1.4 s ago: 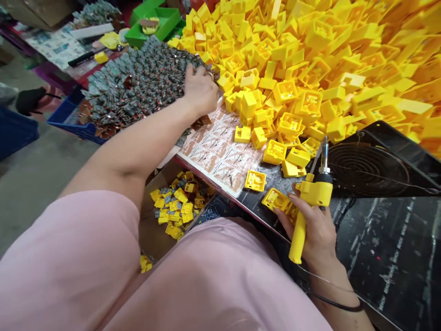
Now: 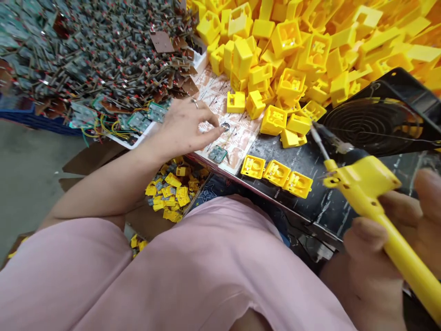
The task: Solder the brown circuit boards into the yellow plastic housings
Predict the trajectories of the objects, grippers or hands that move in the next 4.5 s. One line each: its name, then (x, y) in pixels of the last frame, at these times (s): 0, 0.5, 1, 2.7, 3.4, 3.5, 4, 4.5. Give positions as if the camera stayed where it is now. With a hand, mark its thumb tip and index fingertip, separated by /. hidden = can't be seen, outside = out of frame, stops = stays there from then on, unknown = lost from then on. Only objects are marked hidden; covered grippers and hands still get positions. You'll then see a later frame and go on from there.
yellow soldering gun: (290, 148) (312, 167) (336, 189) (294, 190) (299, 193) (306, 195) (337, 186) (329, 186)
small circuit board: (218, 154) (224, 159) (230, 163) hidden hidden hidden (232, 169) (232, 169)
left hand: (223, 130)/(218, 127) (229, 150)/(228, 150) (236, 154)/(243, 153) (249, 154)/(239, 159) (249, 154)/(240, 161) (250, 154)/(239, 162) (240, 125)/(242, 132) (238, 158)/(241, 161)

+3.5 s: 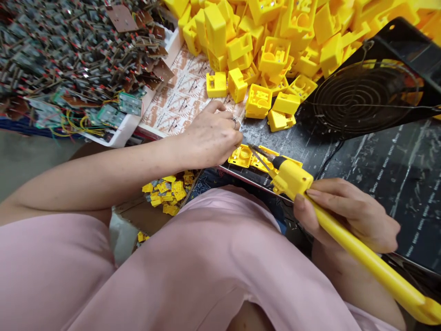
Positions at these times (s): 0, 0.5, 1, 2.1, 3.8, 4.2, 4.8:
yellow soldering gun: (291, 180) (323, 168) (315, 168) (287, 188) (325, 170) (328, 165) (305, 142)
yellow plastic housing: (292, 164) (292, 164) (292, 164) (292, 164) (292, 164) (292, 164) (281, 170)
left hand: (234, 142)/(225, 151) (215, 109)/(222, 117) (221, 146)/(226, 150) (228, 150)/(225, 156) (231, 153)/(228, 156) (169, 20)/(159, 30) (220, 47)/(228, 25)
right hand: (289, 196)/(303, 195) (309, 190)/(356, 167) (291, 189)/(348, 168) (294, 206)/(296, 199) (323, 192)/(360, 164) (333, 178)/(368, 164) (265, 170)/(272, 156)

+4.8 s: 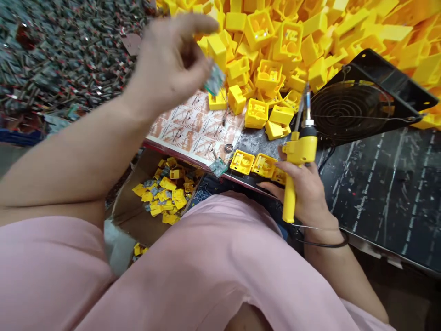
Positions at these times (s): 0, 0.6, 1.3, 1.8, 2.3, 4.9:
yellow soldering gun: (301, 149) (326, 164) (347, 180) (311, 205) (294, 202) hidden
left hand: (224, 71)/(230, 52) (231, 150)/(234, 142) (240, 150)/(237, 154) (249, 161)/(243, 165) (248, 163)/(241, 165) (255, 152)/(246, 154)
right hand: (266, 175)/(272, 163) (284, 180)/(292, 179) (346, 203)/(393, 172) (306, 218)/(328, 214) (293, 215)/(306, 221) unknown

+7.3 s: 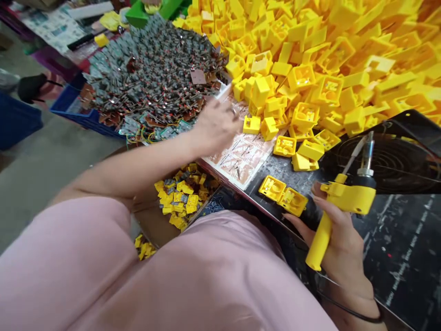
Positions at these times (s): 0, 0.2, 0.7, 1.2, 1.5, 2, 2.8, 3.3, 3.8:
yellow soldering gun: (349, 198) (313, 185) (298, 177) (359, 221) (371, 227) (354, 230) (318, 223) (323, 222) hidden
small circuit board: hidden hidden (240, 131) (233, 172) hidden hidden hidden (258, 172) (244, 186)
left hand: (242, 134)/(237, 134) (221, 100)/(219, 101) (249, 124)/(252, 115) (242, 162)/(240, 153) (245, 166)/(243, 168) (260, 178)/(258, 181) (267, 173)/(257, 175) (264, 176)/(263, 168) (260, 180)/(257, 181)
right hand: (284, 211)/(312, 190) (273, 204)/(289, 185) (267, 195)/(269, 181) (332, 247)/(400, 223) (371, 238)/(415, 233) (362, 241)/(399, 230) (316, 238)/(319, 245) (318, 237)/(333, 239) unknown

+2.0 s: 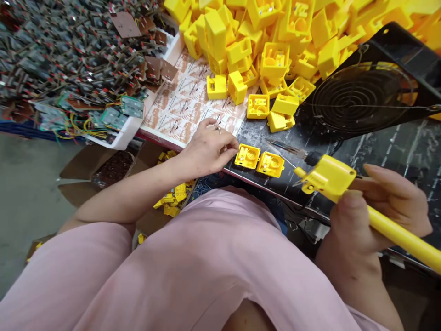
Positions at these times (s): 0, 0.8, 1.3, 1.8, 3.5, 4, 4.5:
yellow soldering gun: (329, 178) (296, 181) (300, 179) hidden hidden (299, 149) (307, 144)
small circuit board: hidden hidden (233, 143) (221, 162) stops
left hand: (235, 149)/(235, 153) (242, 142)/(234, 147) (239, 146)/(238, 138) (235, 151)/(234, 153) (240, 159)/(246, 144) (230, 135)/(236, 104) unknown
right hand: (336, 187)/(369, 168) (295, 195)/(298, 201) (296, 194)/(310, 192) unknown

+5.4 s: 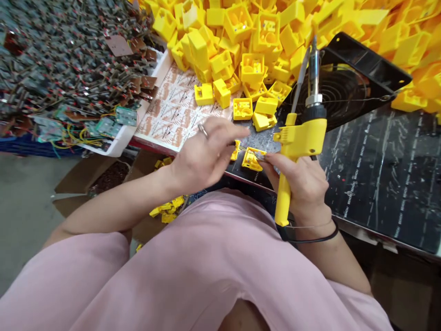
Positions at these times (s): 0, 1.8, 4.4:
yellow soldering gun: (302, 139) (325, 184) (322, 170)
left hand: (237, 156)/(247, 138) (240, 155)/(236, 160) (245, 153)/(240, 155)
right hand: (269, 161)/(264, 154) (331, 189)/(353, 168) (345, 196)/(373, 165)

